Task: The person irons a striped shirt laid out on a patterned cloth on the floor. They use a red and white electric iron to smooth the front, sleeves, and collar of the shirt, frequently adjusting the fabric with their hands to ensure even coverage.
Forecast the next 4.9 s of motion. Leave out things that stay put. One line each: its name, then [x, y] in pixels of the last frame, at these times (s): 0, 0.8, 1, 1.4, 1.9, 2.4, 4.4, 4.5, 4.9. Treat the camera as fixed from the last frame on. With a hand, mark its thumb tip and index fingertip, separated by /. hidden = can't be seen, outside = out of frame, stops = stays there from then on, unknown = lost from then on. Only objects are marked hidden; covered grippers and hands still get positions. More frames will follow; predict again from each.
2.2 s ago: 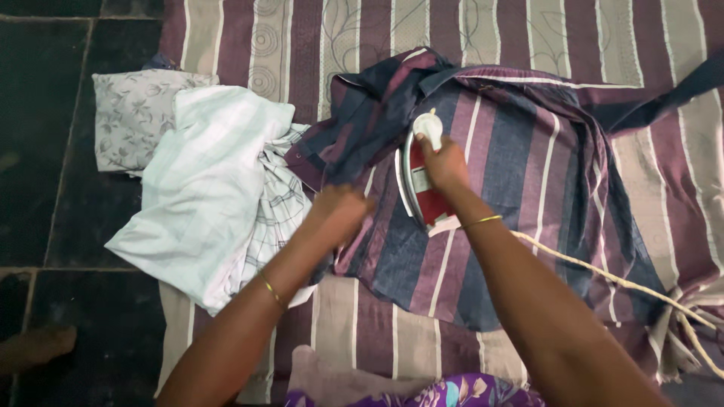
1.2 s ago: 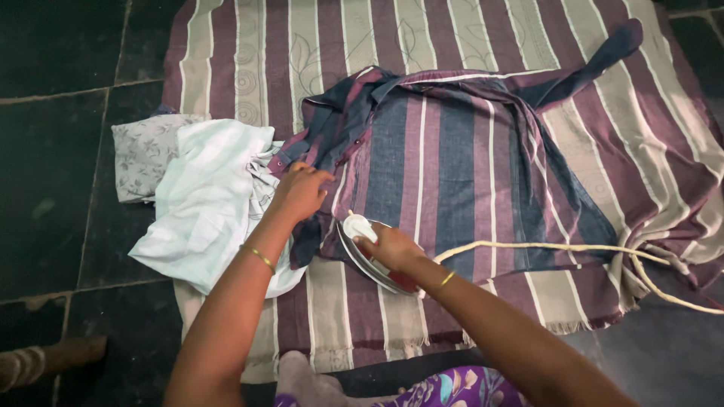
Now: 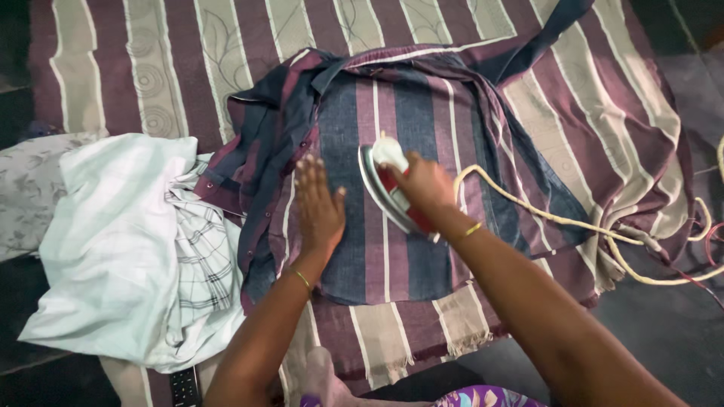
red and white electric iron: [398, 189] [423, 163] [431, 209] [465, 264] [472, 174] [481, 140] outside [715, 108] [540, 91]
left hand: [343, 187]/[318, 161] [375, 219]/[357, 186] [375, 224]/[359, 191] [378, 230]/[364, 195] [379, 231]/[365, 197] [377, 230]/[364, 196] [499, 237]/[490, 200] [502, 234]/[491, 197] [519, 246]/[502, 209]
right hand: [386, 166]/[404, 164] [411, 134]/[425, 135] [417, 180]/[432, 179] [447, 239]/[464, 235] [463, 144]/[482, 148] [471, 108]/[490, 112] outside [676, 66]/[654, 103] [512, 64]/[511, 71]

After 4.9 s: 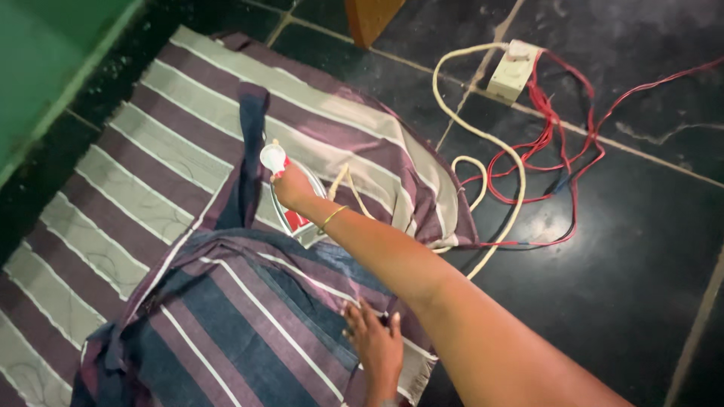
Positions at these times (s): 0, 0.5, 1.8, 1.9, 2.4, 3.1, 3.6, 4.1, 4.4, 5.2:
red and white electric iron: [292, 198] [309, 195] stops
navy and purple striped shirt: [215, 339] [215, 339] [215, 339] [215, 339] [215, 339] [215, 339] [215, 339] [215, 339] [215, 339] [236, 356]
maroon and beige striped cloth: [198, 254] [201, 256] [219, 255] [219, 255] [219, 255] [219, 255] [210, 248] [209, 255] [262, 284] [262, 284]
cream iron power cord: [486, 258] [486, 258] [486, 258] [486, 258] [586, 229] [526, 174] stops
red extension wire: [554, 147] [554, 147] [593, 144] [603, 145] stops
left hand: [396, 314]/[358, 297] [460, 315]/[447, 284] [470, 332]/[465, 299] [470, 331]/[465, 291] [479, 323]/[456, 279] [488, 341]/[483, 312] [480, 341]/[474, 310] [480, 342]/[475, 309] [483, 328]/[477, 304] [339, 292]/[331, 286]
right hand: [273, 177]/[282, 177] [431, 169]/[444, 169] [586, 151]/[593, 150] [570, 192]/[593, 181] [693, 103]/outside [594, 49]/[605, 40] [529, 166]/[542, 160] [537, 183]/[534, 176] [530, 118]/[535, 110] [372, 284]/[368, 264]

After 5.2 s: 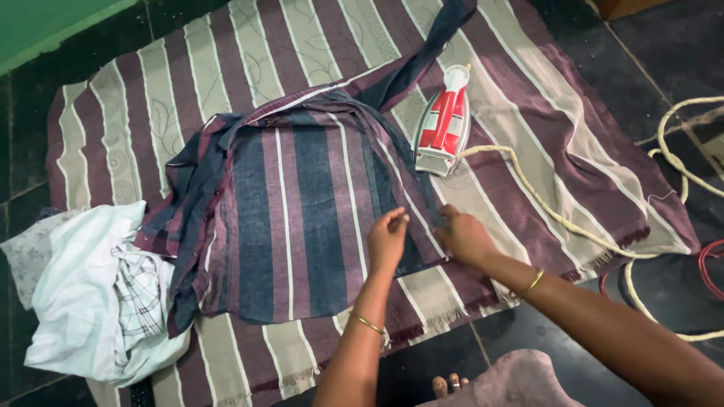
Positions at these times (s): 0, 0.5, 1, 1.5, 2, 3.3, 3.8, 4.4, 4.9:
navy and purple striped shirt: [300, 209] [284, 221] [271, 229] [272, 219] [265, 220] [286, 182] [287, 156] [299, 185] [291, 173]
left hand: [407, 217]/[402, 209] [387, 207]/[372, 187] [381, 201]/[369, 182] [343, 223]/[337, 212] [331, 229]/[327, 218] [282, 86]/[284, 81] unknown
right hand: [438, 230]/[445, 213] [397, 258]/[388, 241] [368, 271]/[366, 256] [329, 305]/[325, 297] [383, 283]/[382, 274] [299, 222]/[314, 217] [301, 231]/[306, 228] [329, 178]/[328, 171] [374, 114]/[375, 103]

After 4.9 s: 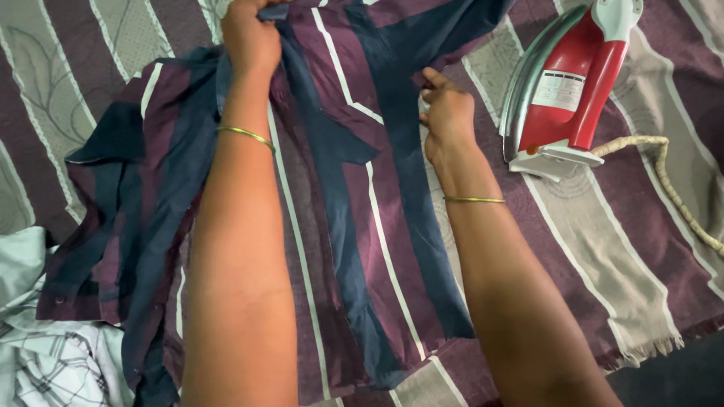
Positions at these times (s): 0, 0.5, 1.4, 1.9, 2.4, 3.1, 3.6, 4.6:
navy and purple striped shirt: [294, 192] [300, 212] [296, 270] [291, 280] [294, 278] [290, 257] [290, 261] [289, 227]
left hand: [270, 14]/outside [301, 68]/[265, 27] [353, 335]/[340, 339] [333, 353]/[331, 356] [371, 358]/[345, 352] [369, 369]/[342, 354] [339, 290]/[312, 285] [253, 54]/[214, 25]
right hand: [428, 95]/[426, 72] [438, 110]/[441, 78] [471, 355]/[477, 322] [463, 359]/[467, 338] [479, 364]/[473, 357] [427, 347]/[424, 328] [366, 378]/[355, 325] [360, 348]/[354, 311]

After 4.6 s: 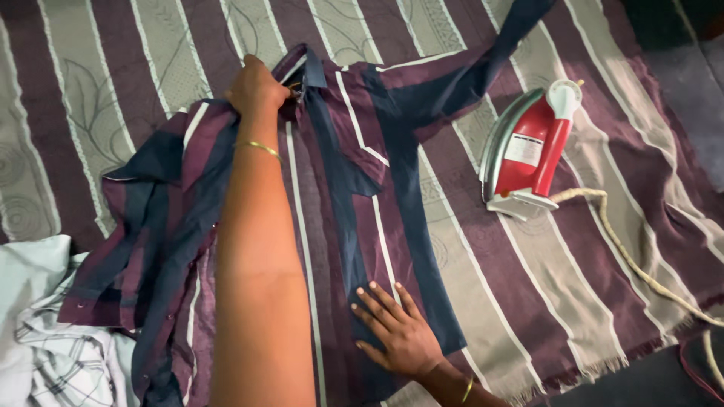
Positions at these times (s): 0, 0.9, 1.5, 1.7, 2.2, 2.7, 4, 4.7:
red and white electric iron: [531, 149] [531, 149] [531, 149] [531, 149] [531, 149] [531, 149] [441, 283] [407, 273]
navy and purple striped shirt: [300, 232] [303, 251] stops
left hand: [283, 87]/[255, 62] [273, 66]/[264, 38] [377, 258]/[365, 227] [365, 294]/[341, 265] [351, 337]/[346, 315] [349, 303]/[337, 284] [346, 310]/[341, 285] [346, 308]/[335, 282]
right hand: [360, 342]/[355, 306] [360, 345]/[356, 308] [365, 358]/[360, 320] [374, 369]/[371, 331] [410, 366]/[419, 330] [532, 238]/[548, 219] [439, 245]/[451, 255] [393, 237]/[414, 234]

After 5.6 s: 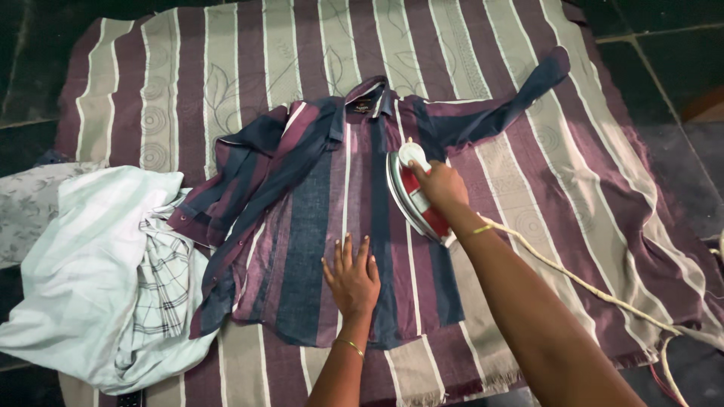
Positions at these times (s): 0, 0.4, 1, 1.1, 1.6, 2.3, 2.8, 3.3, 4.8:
red and white electric iron: [419, 194] [413, 188] [424, 208] [428, 220] [443, 276] [444, 211] [432, 179] [442, 231] [369, 325]
left hand: [371, 256]/[364, 236] [371, 255]/[364, 236] [371, 256]/[363, 235] [370, 255]/[363, 235] [369, 255]/[363, 234] [370, 255]/[363, 235] [370, 255]/[363, 235] [369, 256]/[359, 237] [187, 290]/[174, 276]
right hand: [411, 163]/[428, 174] [407, 159]/[423, 168] [423, 169]/[439, 179] [426, 180]/[446, 187] [443, 238]/[462, 244] [444, 175]/[456, 192] [431, 144]/[449, 152] [440, 194]/[459, 203] [343, 301]/[366, 296]

